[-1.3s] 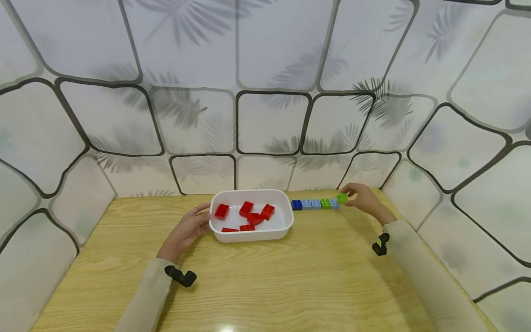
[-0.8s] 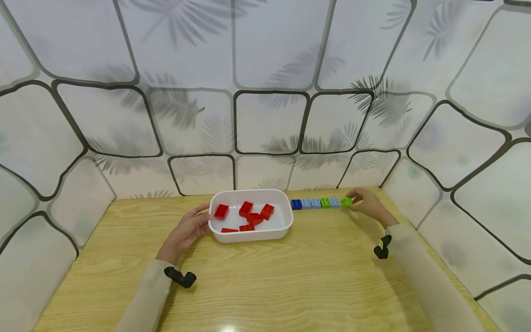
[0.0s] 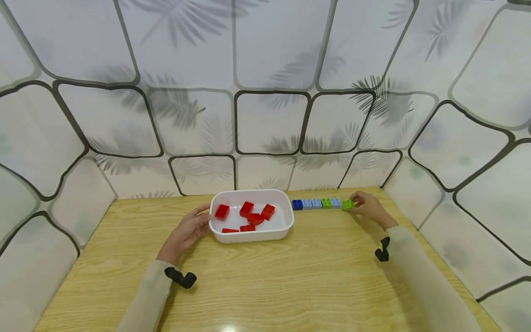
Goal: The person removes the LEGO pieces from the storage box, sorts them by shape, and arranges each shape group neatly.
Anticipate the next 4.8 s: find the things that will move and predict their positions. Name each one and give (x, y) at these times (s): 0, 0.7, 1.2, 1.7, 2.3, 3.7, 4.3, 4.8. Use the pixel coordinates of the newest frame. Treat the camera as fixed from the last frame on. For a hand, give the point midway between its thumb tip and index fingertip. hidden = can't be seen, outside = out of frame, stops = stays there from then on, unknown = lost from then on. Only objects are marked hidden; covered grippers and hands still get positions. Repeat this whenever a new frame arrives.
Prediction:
right hand: (349, 205) (348, 203) (347, 203) (346, 204) (346, 203) (315, 187) (282, 197) (271, 206)

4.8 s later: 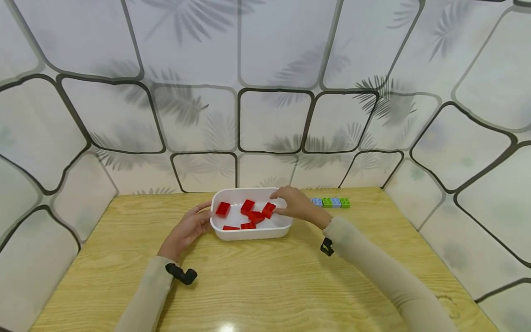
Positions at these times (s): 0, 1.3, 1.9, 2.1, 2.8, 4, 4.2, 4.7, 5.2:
red LEGO brick: (269, 210) (269, 209) (268, 210) (268, 211) (268, 212) (271, 205) (275, 202) (299, 198) (305, 209)
right hand: (272, 205) (268, 210) (268, 211) (267, 212) (267, 213) (269, 206) (274, 202) (297, 198) (303, 210)

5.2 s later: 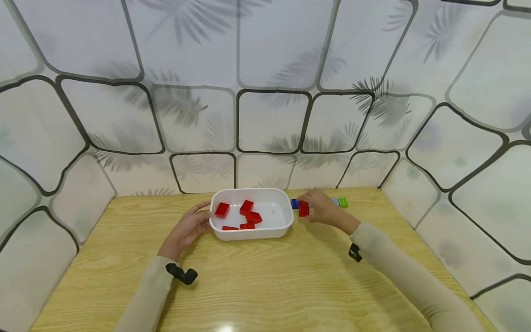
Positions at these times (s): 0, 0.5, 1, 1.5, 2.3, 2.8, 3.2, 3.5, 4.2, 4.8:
red LEGO brick: (304, 208) (302, 214) stops
right hand: (302, 210) (300, 216) (299, 217) (298, 217) (298, 216) (298, 218) (298, 218) (297, 218) (296, 207) (280, 195)

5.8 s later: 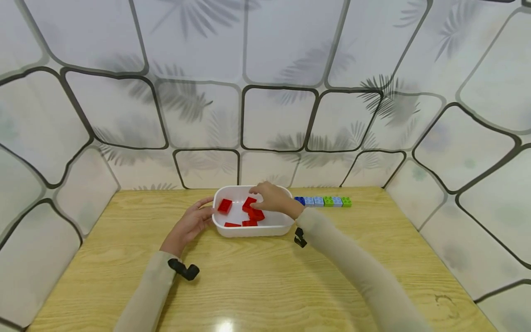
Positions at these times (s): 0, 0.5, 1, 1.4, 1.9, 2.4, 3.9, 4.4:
red LEGO brick: (249, 205) (249, 204) (247, 204) (247, 204) (247, 205) (250, 205) (315, 212) (317, 219)
right hand: (250, 200) (247, 202) (243, 204) (243, 206) (243, 208) (247, 207) (313, 210) (316, 216)

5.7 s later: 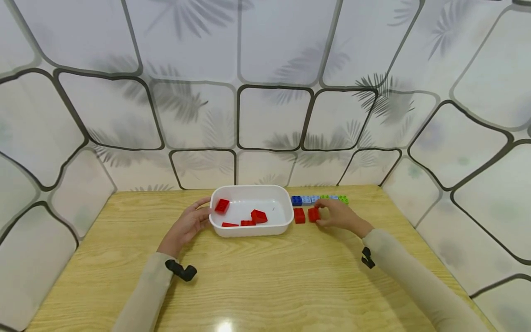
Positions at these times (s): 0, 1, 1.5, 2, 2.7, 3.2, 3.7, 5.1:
right hand: (315, 215) (311, 214) (308, 213) (301, 198) (264, 205) (259, 217) (259, 218) (251, 216)

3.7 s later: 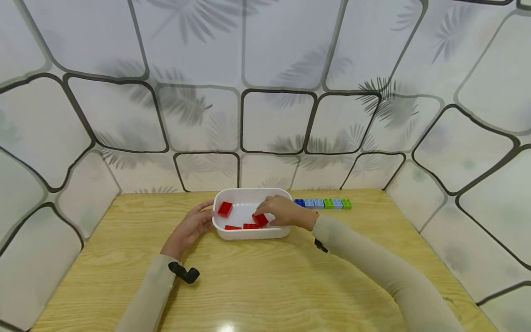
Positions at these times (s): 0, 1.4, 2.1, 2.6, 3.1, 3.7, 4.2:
red LEGO brick: (261, 219) (256, 216) (258, 213) (280, 198) (319, 204) (327, 218) (331, 218)
right hand: (261, 220) (254, 219) (256, 214) (279, 203) (317, 205) (326, 219) (331, 219)

